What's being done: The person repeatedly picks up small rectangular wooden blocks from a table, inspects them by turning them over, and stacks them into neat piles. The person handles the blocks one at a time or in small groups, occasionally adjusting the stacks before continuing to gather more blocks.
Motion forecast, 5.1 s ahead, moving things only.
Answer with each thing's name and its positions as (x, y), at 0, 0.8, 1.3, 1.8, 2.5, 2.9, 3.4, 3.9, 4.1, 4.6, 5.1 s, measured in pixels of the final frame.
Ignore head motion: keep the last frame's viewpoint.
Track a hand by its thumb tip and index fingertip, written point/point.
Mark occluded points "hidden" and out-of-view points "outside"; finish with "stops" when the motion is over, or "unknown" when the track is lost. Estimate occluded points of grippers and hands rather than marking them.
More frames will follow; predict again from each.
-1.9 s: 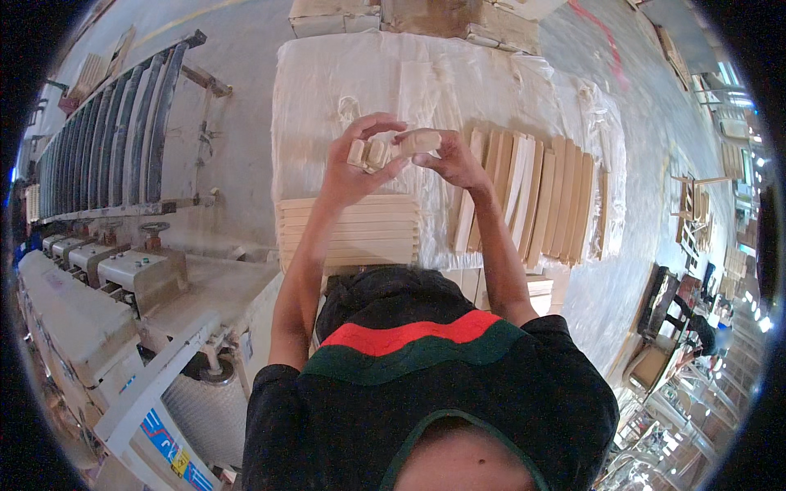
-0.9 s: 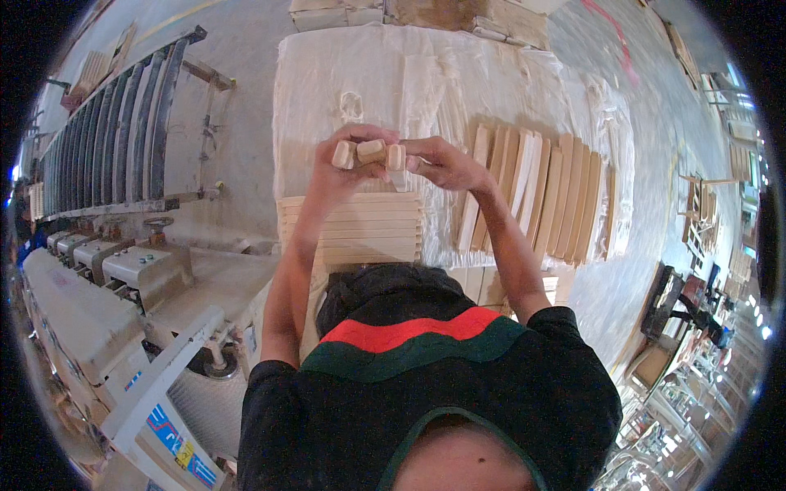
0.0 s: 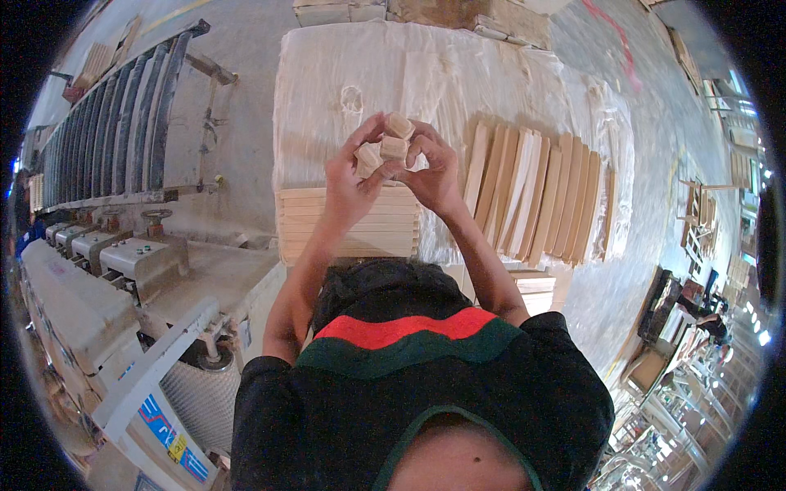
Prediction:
small bundle of wooden slats: (388, 147) (379, 187) (327, 199) (347, 176) (349, 173) hidden hidden hidden hidden hidden hidden
bundle of curved wooden slats: (501, 187) (501, 187) (501, 187) (501, 187) (501, 187) (501, 187) (501, 187) (496, 190) (499, 188) (494, 185) (486, 192)
left hand: (402, 162)/(373, 114) (390, 198)/(392, 160) (301, 239)/(291, 157) (275, 178)/(267, 169) (284, 183)/(281, 168) (342, 179)/(333, 156) (475, 182)/(465, 182) (474, 171)/(459, 174) (476, 170)/(460, 172) (476, 178)/(461, 170) (469, 179)/(459, 178)
right hand: (385, 168)/(410, 161) (397, 193)/(404, 149) (385, 226)/(360, 171) (339, 194)/(347, 162) (409, 173)/(413, 164) (503, 188)/(544, 195) (498, 189)/(531, 195) (499, 186)/(519, 193) (486, 181)/(509, 191) (497, 180)/(491, 193) (466, 193)/(487, 189)

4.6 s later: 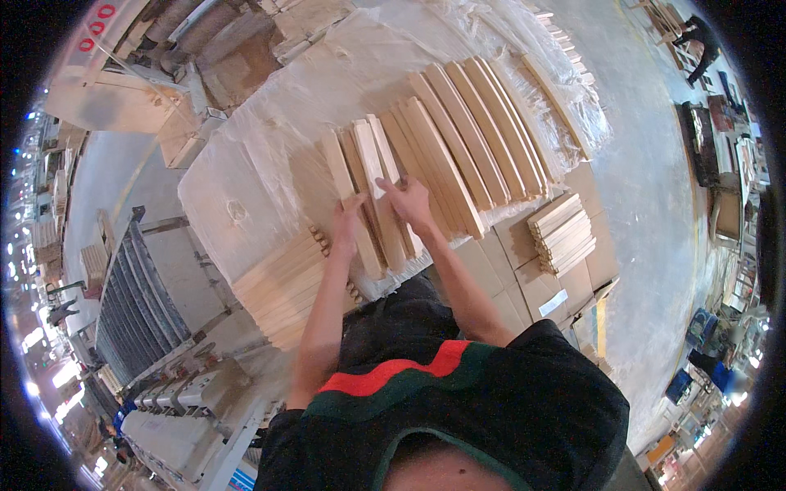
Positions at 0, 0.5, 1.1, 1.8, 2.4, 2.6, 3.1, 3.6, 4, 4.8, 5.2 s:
bundle of curved wooden slats: (371, 194) (363, 209) (323, 171) (230, 197) (246, 203) (247, 202) (233, 205) (233, 197) (236, 189) (249, 197) (242, 209)
left hand: (361, 196)/(354, 193) (352, 203)/(357, 201) (340, 183)/(306, 159) (302, 212)/(229, 166) (310, 241)/(251, 176) (314, 234)/(239, 176) (279, 244)/(217, 179) (245, 189)/(239, 176) (218, 204)/(216, 188) (252, 253)/(246, 232) (288, 215)/(282, 198)
right hand: (380, 181)/(397, 190) (355, 219)/(384, 193) (326, 204)/(348, 138) (272, 230)/(258, 159) (286, 236)/(271, 170) (289, 237)/(274, 170) (284, 244)/(275, 169) (271, 228)/(250, 193) (270, 200)/(258, 163) (276, 209)/(266, 170) (275, 212)/(264, 176)

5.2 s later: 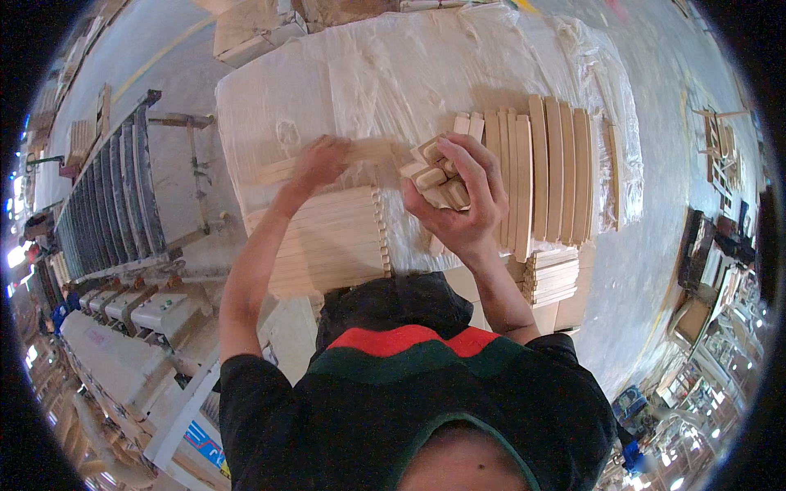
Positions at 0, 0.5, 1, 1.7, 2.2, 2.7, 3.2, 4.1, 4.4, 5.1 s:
bundle of curved wooden slats: (437, 176) (412, 185) (429, 183) (406, 171) (417, 172) (421, 175) (390, 171) (244, 334) (208, 327) (271, 296)
bunch of three wooden slats: hidden hidden hidden hidden (425, 153) (445, 128) (421, 97) (300, 180) (296, 177) (253, 227)
left hand: (348, 164)/(349, 143) (388, 199)/(397, 159) (435, 215)/(428, 129) (428, 213)/(399, 121) (432, 214)/(407, 103) (453, 216)/(390, 100) (441, 213)/(359, 145) (189, 371)/(171, 329) (180, 360)/(147, 306) (307, 318)/(235, 270)
right hand: (412, 177)/(441, 139) (406, 199)/(426, 157) (416, 222)/(459, 133) (447, 181)/(428, 148) (460, 197)/(441, 129) (442, 187)/(432, 102) (413, 148)/(427, 115) (307, 197)/(305, 163) (308, 194)/(302, 159) (297, 314)/(254, 267)

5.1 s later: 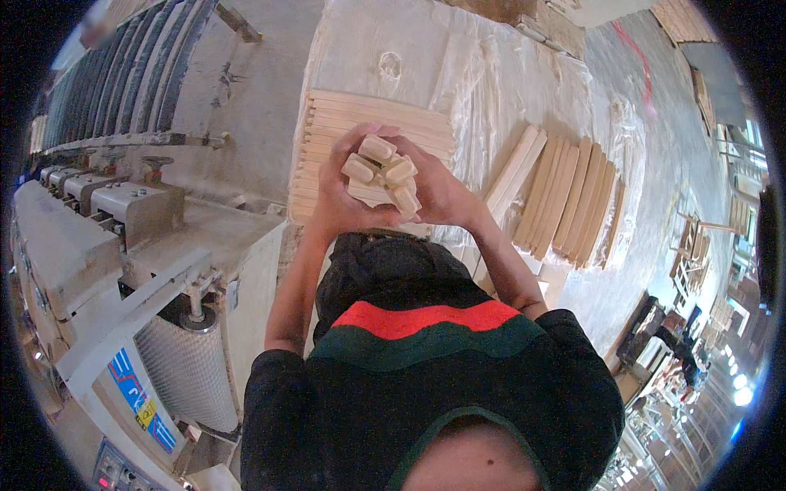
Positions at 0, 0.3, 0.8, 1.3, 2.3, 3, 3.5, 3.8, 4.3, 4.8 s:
bundle of curved wooden slats: (382, 176) (381, 179) (389, 179) (391, 158) (369, 160) (379, 170) (378, 175) (367, 160) (324, 165) (341, 161)
left hand: (413, 215)/(372, 123) (404, 202)/(377, 139) (396, 187)/(397, 128) (401, 187)/(388, 116) (384, 170)/(352, 132) (394, 176)/(371, 131) (409, 185)/(385, 125) (390, 163)/(371, 122) (301, 178)/(259, 140) (344, 222)/(314, 218)
right hand: (385, 213)/(376, 137) (383, 199)/(385, 135) (391, 196)/(380, 148) (384, 170)/(391, 135) (385, 158)/(406, 128) (394, 181)/(397, 139) (403, 185)/(390, 124) (373, 208)/(397, 120) (342, 188)/(328, 129) (344, 185)/(308, 195)

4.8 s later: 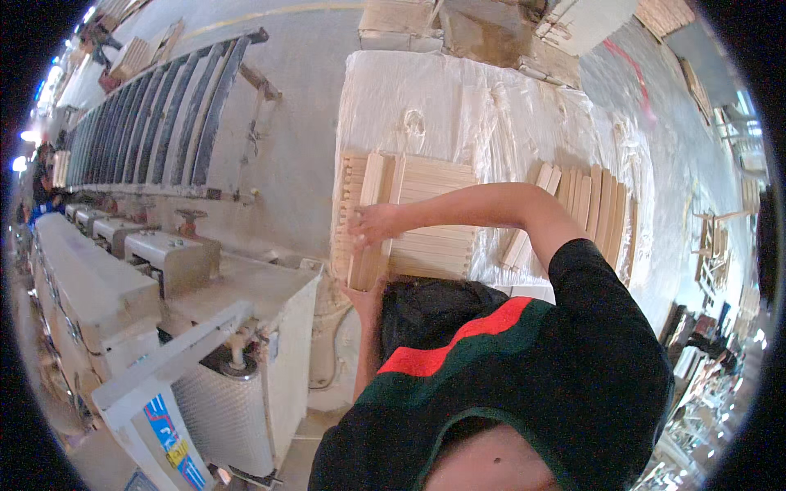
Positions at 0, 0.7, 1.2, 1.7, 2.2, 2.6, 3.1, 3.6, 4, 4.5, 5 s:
bundle of curved wooden slats: (372, 218) (365, 215) (359, 213) (351, 208) (364, 201) (359, 206) stops
thick bundle of wooden slats: (544, 215) (544, 215) (544, 215) (544, 215) (544, 215) (548, 219) (556, 226) (553, 214) (557, 201) (597, 226) (592, 244)
left hand: (381, 275)/(351, 273) (385, 273)/(345, 268) (379, 264)/(334, 259) (373, 255)/(326, 259) (388, 249)/(344, 239) (471, 217)/(461, 195) (545, 232)/(537, 231) (527, 211)/(514, 216) (525, 217)/(512, 204) (581, 256)/(596, 195) (580, 281)/(595, 202)
right hand: (378, 241)/(346, 251) (386, 180)/(357, 142) (360, 140)/(355, 135) (352, 144)/(346, 139) (519, 192)/(540, 194) (526, 225)/(545, 224) (561, 256)/(563, 275) (543, 234)/(529, 238) (529, 241)/(539, 232) (577, 252)/(597, 212) (572, 263)/(589, 224)

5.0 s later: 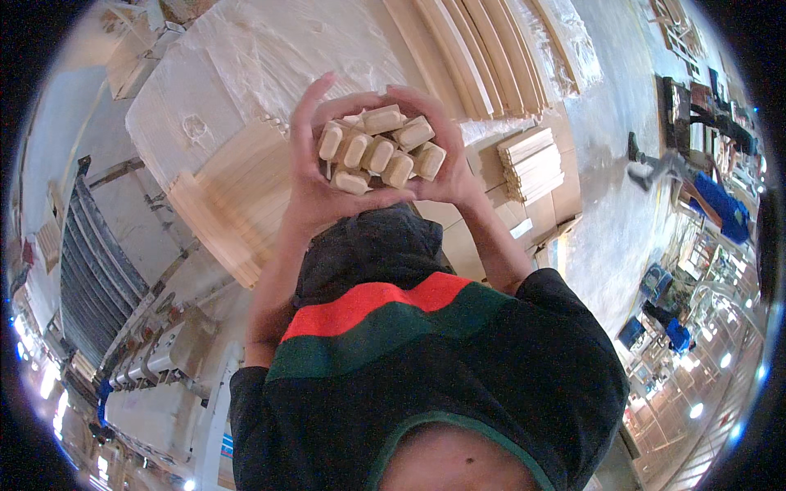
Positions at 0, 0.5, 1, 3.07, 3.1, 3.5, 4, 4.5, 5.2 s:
thick bundle of wooden slats: (378, 150) (387, 145) (383, 140) (379, 141) (379, 140) (381, 137) (379, 152) (385, 134) (360, 135)
left hand: (415, 200)/(334, 82) (411, 186)/(362, 93) (408, 172)/(378, 90) (397, 164)/(378, 121) (397, 162)/(378, 120) (402, 164)/(380, 118) (392, 171)/(381, 127) (400, 163)/(383, 122) (388, 176)/(362, 112)
right hand: (383, 182)/(389, 97) (376, 194)/(388, 91) (376, 191)/(389, 84) (393, 172)/(411, 102) (395, 171)/(413, 101) (395, 154)/(423, 116) (390, 205)/(403, 134) (393, 150)/(424, 110) (363, 180)/(373, 115)

